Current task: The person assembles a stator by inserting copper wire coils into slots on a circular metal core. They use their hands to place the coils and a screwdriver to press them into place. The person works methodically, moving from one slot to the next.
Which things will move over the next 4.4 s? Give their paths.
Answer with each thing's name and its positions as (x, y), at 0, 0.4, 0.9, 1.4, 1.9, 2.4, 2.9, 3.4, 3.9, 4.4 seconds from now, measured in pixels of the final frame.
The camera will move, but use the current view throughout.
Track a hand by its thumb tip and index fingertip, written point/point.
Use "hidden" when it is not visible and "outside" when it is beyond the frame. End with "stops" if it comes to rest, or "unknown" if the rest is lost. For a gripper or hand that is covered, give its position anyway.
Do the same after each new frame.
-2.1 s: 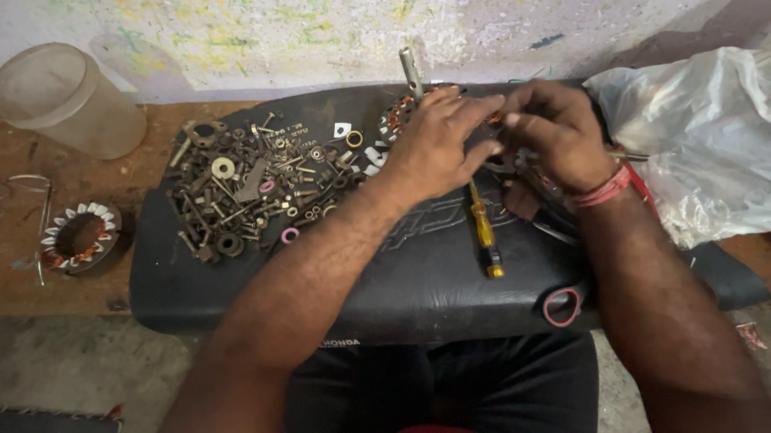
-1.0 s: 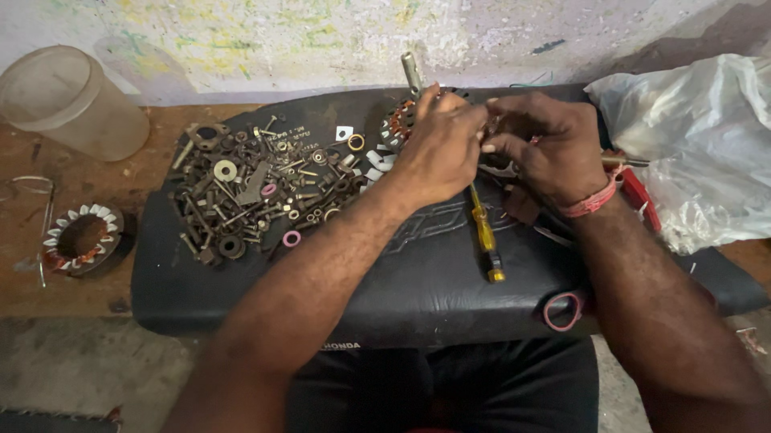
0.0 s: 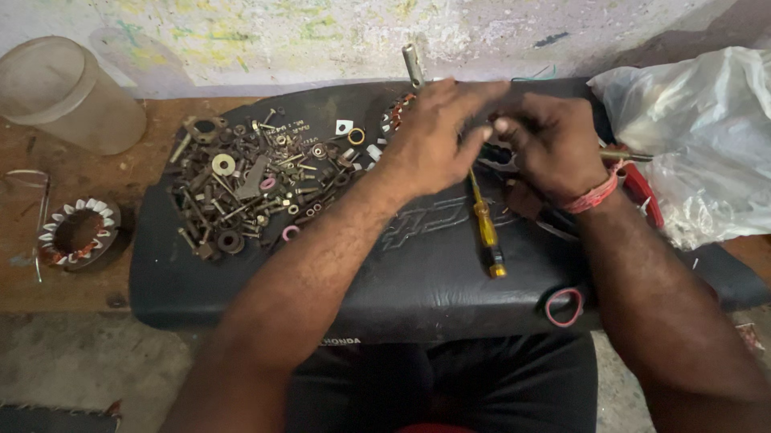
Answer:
left hand: (486, 132)/(499, 77) (493, 134)/(494, 114) (476, 113)/(474, 106) (485, 126)/(498, 90) (480, 125)/(480, 120) (480, 117)/(473, 113) (484, 131)/(493, 106) (478, 118)/(475, 115) (473, 121)/(473, 117) (493, 134)/(480, 131)
right hand: (498, 123)/(497, 110) (499, 117)/(504, 114) (506, 132)/(504, 95) (498, 124)/(510, 115) (492, 133)/(511, 93) (486, 132)/(488, 98) (507, 112)/(510, 111) (504, 135)/(502, 97) (491, 142)/(497, 126) (496, 128)/(506, 124)

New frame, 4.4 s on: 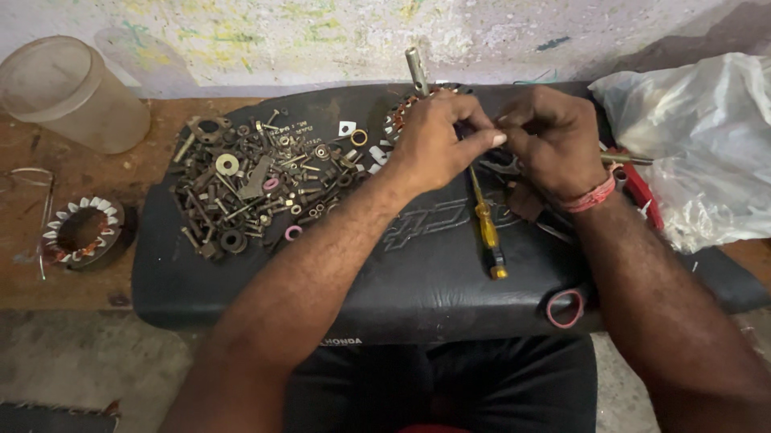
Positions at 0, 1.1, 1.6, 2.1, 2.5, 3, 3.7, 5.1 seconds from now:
round copper-wound stator with metal shaft: (428, 117) (428, 117) (431, 115) (435, 114) (445, 114) stops
small copper wire coil: (498, 123) hidden hidden hidden hidden hidden hidden (511, 68)
left hand: (495, 136)/(482, 133) (483, 128)/(491, 108) (453, 119)/(473, 85) (455, 140)/(468, 88) (448, 149)/(470, 96) (445, 148)/(466, 96) (448, 148)/(466, 96) (450, 149)/(466, 104)
right hand: (499, 130)/(509, 126) (492, 135)/(499, 104) (502, 120)/(513, 119) (496, 116)/(499, 118) (476, 159)/(477, 156) (493, 141)/(504, 130) (494, 130)/(500, 136) (520, 116)/(524, 116)

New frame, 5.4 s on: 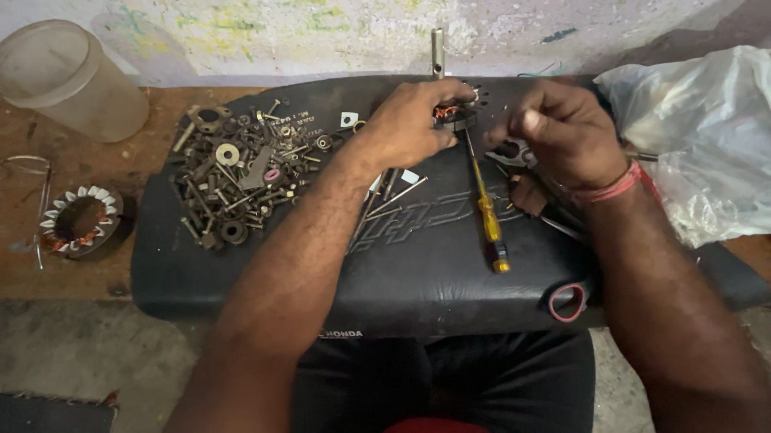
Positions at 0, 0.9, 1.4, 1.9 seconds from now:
small copper wire coil: (529, 56) (567, 48) (542, 69) (550, 51)
right hand: (530, 116)/(525, 126) (512, 105)/(512, 112) (509, 114)/(514, 116) (502, 113)/(512, 109)

